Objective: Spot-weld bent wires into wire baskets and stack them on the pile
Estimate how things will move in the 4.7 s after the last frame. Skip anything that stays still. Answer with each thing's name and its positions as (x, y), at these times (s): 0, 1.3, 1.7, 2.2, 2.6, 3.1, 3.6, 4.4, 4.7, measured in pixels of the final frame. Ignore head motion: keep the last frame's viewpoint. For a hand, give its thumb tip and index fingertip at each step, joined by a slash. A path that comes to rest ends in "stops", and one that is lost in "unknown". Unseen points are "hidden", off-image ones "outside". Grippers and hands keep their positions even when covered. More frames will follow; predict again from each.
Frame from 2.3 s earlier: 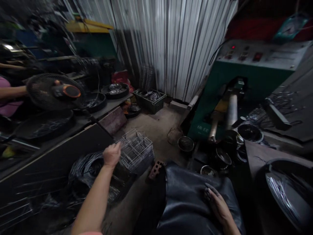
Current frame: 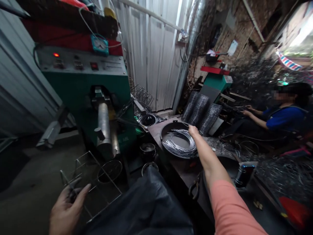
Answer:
wire basket: (90, 186) (104, 177) (105, 174) (105, 177) (104, 179) (107, 180) (108, 179) (106, 176) (103, 177)
bent wire: hidden (129, 153) (129, 152) (130, 151) (138, 147) (140, 146) (136, 147) (134, 147) (132, 148)
bent wire: hidden hidden hidden hidden hidden hidden hidden (154, 140) (134, 155)
left hand: (89, 187)/(84, 181) (98, 171)/(98, 165) (100, 168)/(99, 163) (99, 167)/(99, 163) (101, 169)/(99, 165) (103, 168)/(101, 164) (101, 168)/(97, 162) (99, 167)/(96, 162) (96, 168)/(93, 162)
right hand: (190, 129)/(188, 127) (134, 150)/(132, 151) (134, 149)/(132, 150) (133, 149)/(131, 151) (163, 143)/(163, 139) (181, 148)/(180, 147) unknown

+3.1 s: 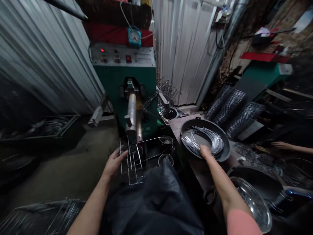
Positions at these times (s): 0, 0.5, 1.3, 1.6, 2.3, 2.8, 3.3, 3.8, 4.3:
wire basket: (132, 161) (132, 160) (131, 158) (129, 158) (129, 153) (129, 150) (130, 151) (101, 218) (133, 207)
bent wire: (160, 138) (157, 138) (155, 138) (153, 138) (149, 137) (148, 135) (149, 134) (136, 133) (158, 143)
bent wire: hidden hidden (175, 135) (155, 146) (150, 143) (150, 140) (150, 140) (140, 135) (163, 145)
left hand: (129, 151)/(128, 146) (128, 150)/(126, 144) (127, 150)/(125, 144) (125, 149)/(123, 144) (126, 147)/(124, 140) (126, 144)/(125, 138) (126, 144)/(126, 139) (93, 189)/(95, 188) (110, 200)/(120, 199)

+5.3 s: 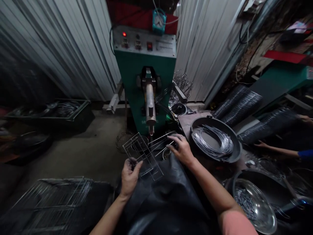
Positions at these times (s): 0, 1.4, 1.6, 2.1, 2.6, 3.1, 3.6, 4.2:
wire basket: (143, 157) (148, 146) (147, 145) (148, 146) (146, 144) (145, 143) (140, 145) (125, 180)
bent wire: (166, 134) (162, 132) (160, 132) (164, 130) (161, 127) (160, 128) (159, 132) (139, 138)
bent wire: (167, 143) (163, 138) (162, 138) (164, 137) (162, 135) (161, 136) (159, 139) (139, 142)
left hand: (141, 162)/(137, 162) (145, 143)/(141, 144) (145, 142)/(141, 143) (145, 141)/(141, 143) (143, 140)/(139, 141) (142, 137)/(138, 138) (136, 145)/(133, 145) (91, 170)/(94, 160)
right hand: (165, 148)/(165, 140) (157, 133)/(159, 133) (157, 132)/(159, 133) (164, 136)/(167, 136) (158, 134)/(162, 134) (157, 131)/(160, 131) (159, 139)/(160, 134) (166, 152)/(161, 147)

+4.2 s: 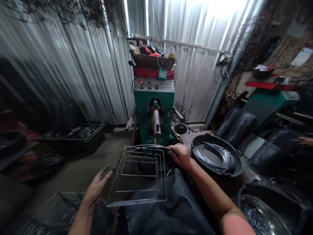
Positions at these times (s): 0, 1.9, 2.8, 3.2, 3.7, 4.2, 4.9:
wire basket: (138, 178) (157, 206) (159, 189) (156, 191) (155, 195) (155, 196) (156, 219)
bent wire: (149, 146) (156, 149) (157, 149) (158, 148) (158, 148) (158, 148) (156, 152)
bent wire: (149, 149) (156, 151) (157, 151) (158, 150) (158, 150) (158, 150) (156, 154)
left hand: (114, 170)/(114, 166) (150, 152)/(152, 153) (152, 150)/(151, 152) stops
right hand: (168, 152)/(165, 151) (162, 151)/(160, 150) (163, 149)/(164, 152) (166, 149)/(167, 151) (165, 148)/(168, 151) (166, 150)/(167, 152) (170, 158)/(168, 159)

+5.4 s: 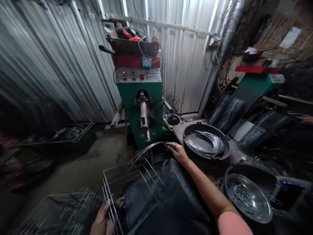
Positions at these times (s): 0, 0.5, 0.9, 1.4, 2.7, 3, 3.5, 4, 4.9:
wire basket: (133, 195) (136, 194) (138, 193) (127, 168) (134, 167) (134, 166) (133, 161) (130, 160) (132, 171)
bent wire: (156, 144) (160, 144) (163, 144) (152, 136) (153, 138) (152, 137) (152, 136) (149, 134) (142, 140)
bent wire: (156, 146) (161, 145) (165, 145) (154, 137) (155, 140) (154, 139) (153, 137) (151, 136) (143, 142)
right hand: (170, 146)/(167, 144) (235, 185)/(232, 188) (234, 183)/(233, 184) (179, 178)/(181, 180) (151, 145)/(152, 150) (150, 144)/(150, 148) (149, 140)/(149, 144) (145, 162)/(145, 167) (136, 156)/(135, 165)

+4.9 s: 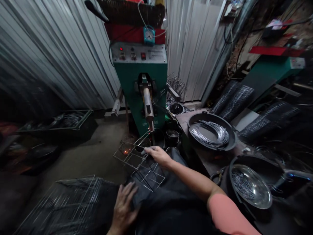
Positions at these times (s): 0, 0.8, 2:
wire basket: (139, 165) (131, 182) (131, 154)
bent wire: (148, 133) (151, 131) (150, 123)
bent wire: (149, 134) (153, 134) (153, 125)
left hand: (133, 194)/(130, 182) (132, 203)/(145, 197) (134, 159)/(128, 153)
right hand: (143, 150)/(141, 158) (126, 173)/(130, 178) unknown

